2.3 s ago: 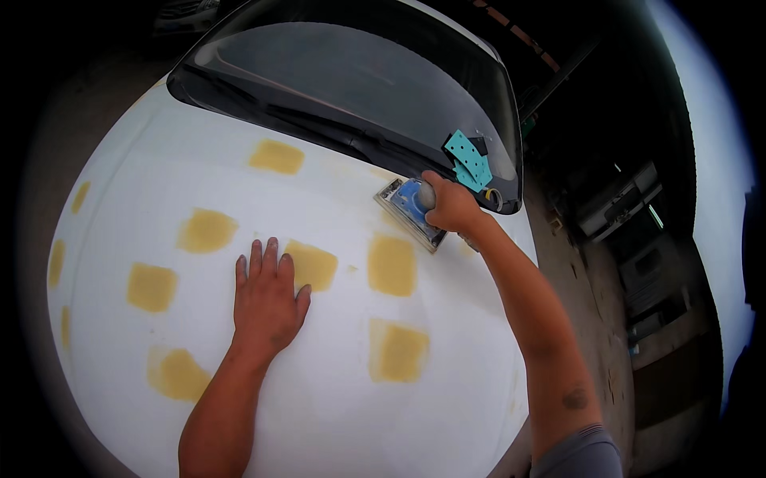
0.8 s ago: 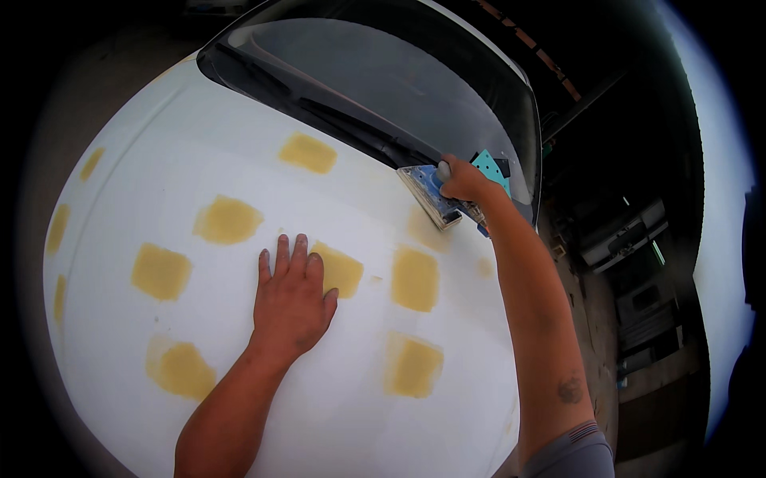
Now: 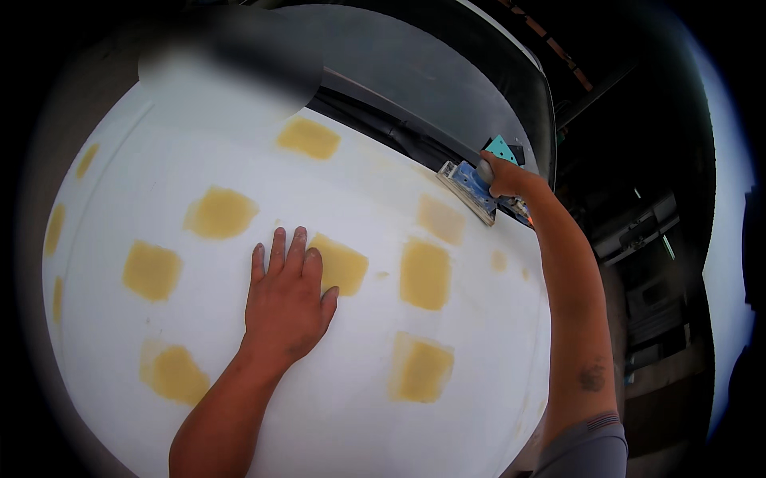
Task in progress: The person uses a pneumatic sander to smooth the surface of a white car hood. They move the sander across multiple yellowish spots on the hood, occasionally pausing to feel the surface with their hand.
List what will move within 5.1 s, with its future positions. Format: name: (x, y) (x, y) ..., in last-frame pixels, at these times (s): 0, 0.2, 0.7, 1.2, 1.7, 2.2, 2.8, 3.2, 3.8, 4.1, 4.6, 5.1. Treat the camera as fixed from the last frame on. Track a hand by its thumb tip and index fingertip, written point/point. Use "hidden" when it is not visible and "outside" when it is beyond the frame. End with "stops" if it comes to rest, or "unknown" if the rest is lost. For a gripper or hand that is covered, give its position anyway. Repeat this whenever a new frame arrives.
blue pneumatic sander: (469, 189) (441, 177) (426, 167) (471, 192) (428, 166) (462, 185) (435, 171) (476, 196) (406, 160) (449, 181) (436, 170) (394, 147)
right hand: (497, 194)/(480, 154) (470, 178)/(450, 142) (454, 165)/(431, 132) (496, 191)/(475, 158) (456, 166)/(429, 129) (491, 188)/(467, 153) (459, 171)/(437, 137) (499, 200)/(481, 167) (430, 159)/(407, 126) (473, 184)/(453, 149) (462, 174)/(441, 138) (417, 148)/(396, 114)

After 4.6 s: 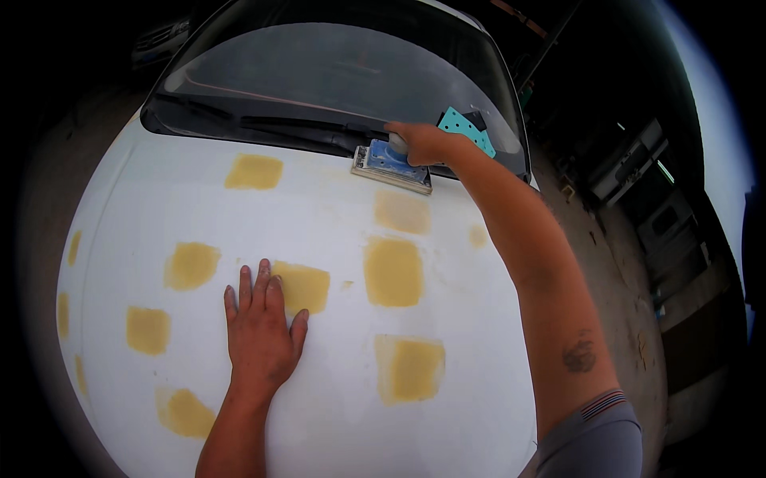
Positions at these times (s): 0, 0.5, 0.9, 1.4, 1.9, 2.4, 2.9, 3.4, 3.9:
blue pneumatic sander: (391, 163) (341, 154) (389, 165) (427, 169) (351, 157) (403, 165) (422, 171) (415, 166) (394, 153)
left hand: (296, 315)/(273, 282) (301, 310)/(279, 279) (293, 321)/(271, 287) (299, 314)/(275, 281) (296, 314)/(274, 281) (291, 320)/(270, 286) (290, 319)/(269, 285) (304, 311)/(283, 277) (337, 278)/(319, 251)
right hand: (417, 158)/(387, 129) (363, 147)/(335, 120) (411, 158)/(381, 133) (452, 165)/(425, 138) (375, 150)/(347, 122) (427, 159)/(398, 132) (449, 168)/(419, 140) (439, 164)/(413, 134) (414, 148)/(389, 124)

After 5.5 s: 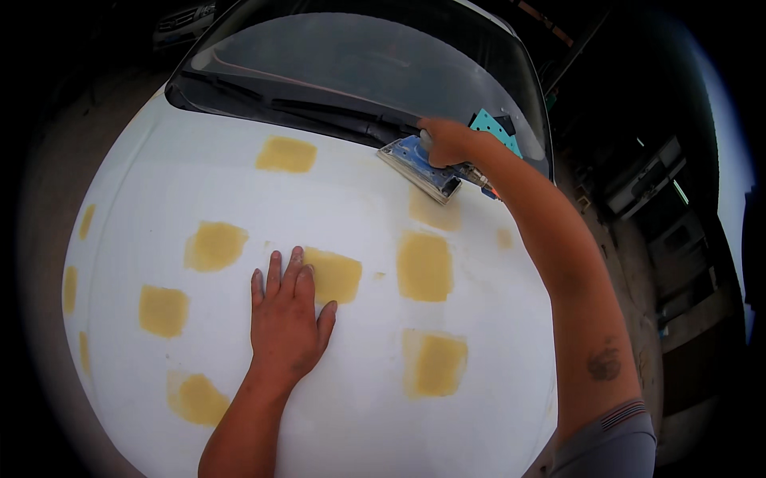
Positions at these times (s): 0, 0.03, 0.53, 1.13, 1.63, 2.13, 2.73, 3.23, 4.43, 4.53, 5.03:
blue pneumatic sander: (418, 165) (422, 166) (409, 162) (433, 168) (388, 153) (450, 174) (403, 159) (472, 176) (469, 174) (465, 175) (420, 163)
left hand: (325, 305)/(304, 271) (324, 306)/(303, 272) (330, 303)/(309, 270) (337, 294)/(315, 265) (343, 288)/(322, 258) (343, 287)/(323, 259) (343, 287)/(326, 259) (343, 288)/(324, 259) (342, 289)/(324, 260) (344, 290)/(326, 262) (337, 288)/(319, 260)
right hand: (436, 154)/(421, 126) (439, 155)/(424, 128) (428, 154)/(413, 128) (454, 163)/(438, 135) (408, 148)/(390, 122) (469, 172)/(455, 144) (422, 154)/(409, 127) (494, 175)/(479, 146) (488, 172)/(473, 142) (485, 172)/(469, 143) (440, 162)/(424, 133)

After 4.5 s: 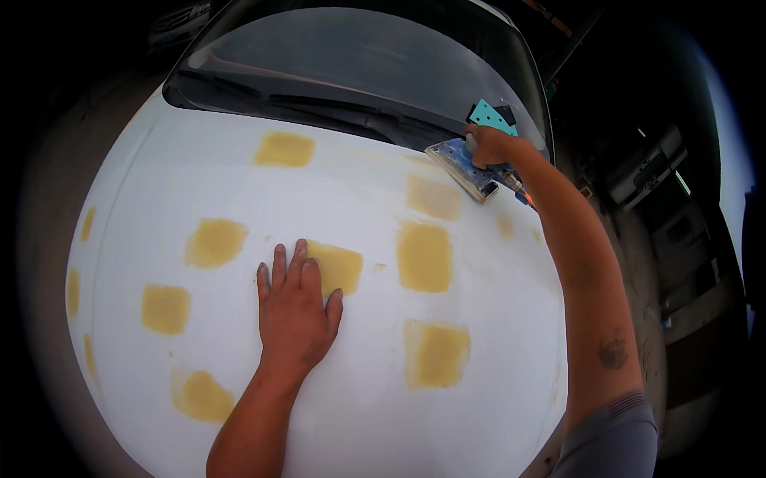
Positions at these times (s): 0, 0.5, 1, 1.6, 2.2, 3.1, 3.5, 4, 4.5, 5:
blue pneumatic sander: (462, 166) (413, 155) (481, 175) (394, 151) (477, 172) (431, 156) (418, 155) (420, 154) (436, 156) (372, 144)
left hand: (329, 294)/(309, 264) (321, 292)/(302, 262) (322, 294)/(302, 264) (321, 295)/(302, 264) (320, 296)/(302, 266) (316, 302)/(298, 269) (310, 303)/(293, 268) (306, 307)/(293, 268) stops
right hand: (484, 163)/(467, 132) (434, 153)/(417, 123) (502, 175)/(486, 141) (414, 147)/(397, 116) (495, 171)/(482, 137) (454, 152)/(428, 119) (442, 154)/(413, 119) (443, 153)/(416, 117) (460, 156)/(435, 122) (395, 139)/(367, 107)

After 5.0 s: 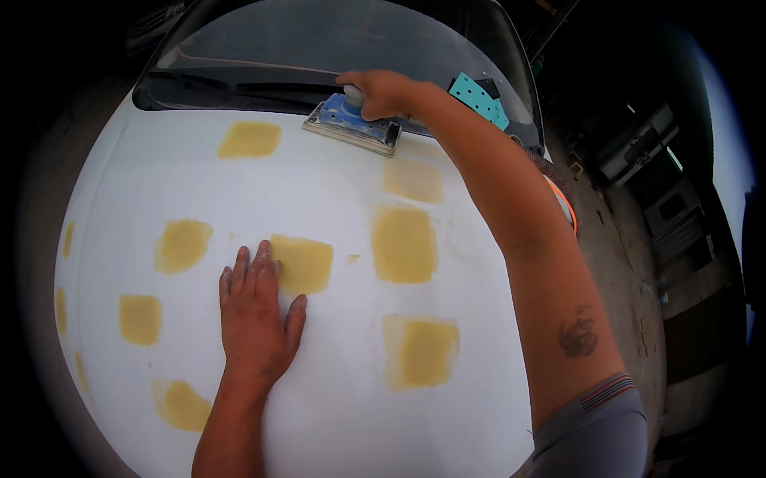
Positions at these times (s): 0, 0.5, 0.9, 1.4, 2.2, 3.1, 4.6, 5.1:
blue pneumatic sander: (349, 121) (440, 138) (374, 124) (430, 138) (383, 147) (622, 412) (585, 445) (584, 393)
left hand: (290, 300)/(271, 255) (297, 299)/(275, 268) (295, 298)/(274, 266) (288, 303)/(268, 260) (295, 299)/(274, 268) (295, 269)/(270, 237) (527, 347)/(514, 336) (534, 296)/(521, 284)
right hand: (373, 113)/(342, 84) (462, 135)/(435, 103) (396, 116)/(366, 88) (454, 135)/(427, 102) (410, 147)/(377, 113) (616, 439)/(655, 403) (583, 455)/(594, 443) (585, 400)/(587, 393)

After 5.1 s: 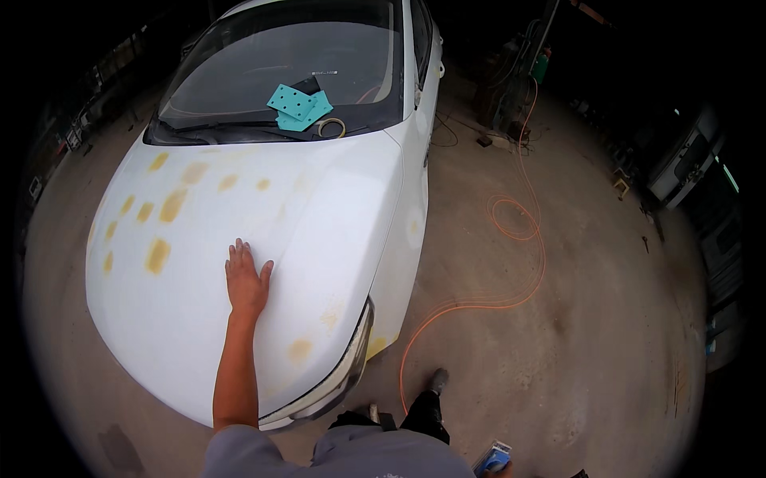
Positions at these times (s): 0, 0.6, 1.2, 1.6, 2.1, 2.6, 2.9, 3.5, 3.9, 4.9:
blue pneumatic sander: (494, 458) (541, 341) (511, 259) hidden hidden hidden hidden hidden (532, 250) (492, 238)
left hand: (267, 263)/(245, 245) (319, 198)/(292, 181) (274, 150)/(244, 149) (184, 161)/(160, 177) (255, 154)/(224, 155) (204, 148)/(179, 159) (226, 146)/(200, 155) (219, 147)/(193, 158) (225, 158)/(197, 173) (523, 254)/(509, 257)
right hand: (488, 466)/(504, 459) (545, 347)/(541, 346) (491, 252)/(492, 255) (451, 232)/(453, 233) (439, 226)/(440, 224) (443, 222)/(443, 217) (443, 215)/(442, 209) (486, 226)/(484, 214) (540, 256)/(542, 240) (516, 245)/(508, 229)

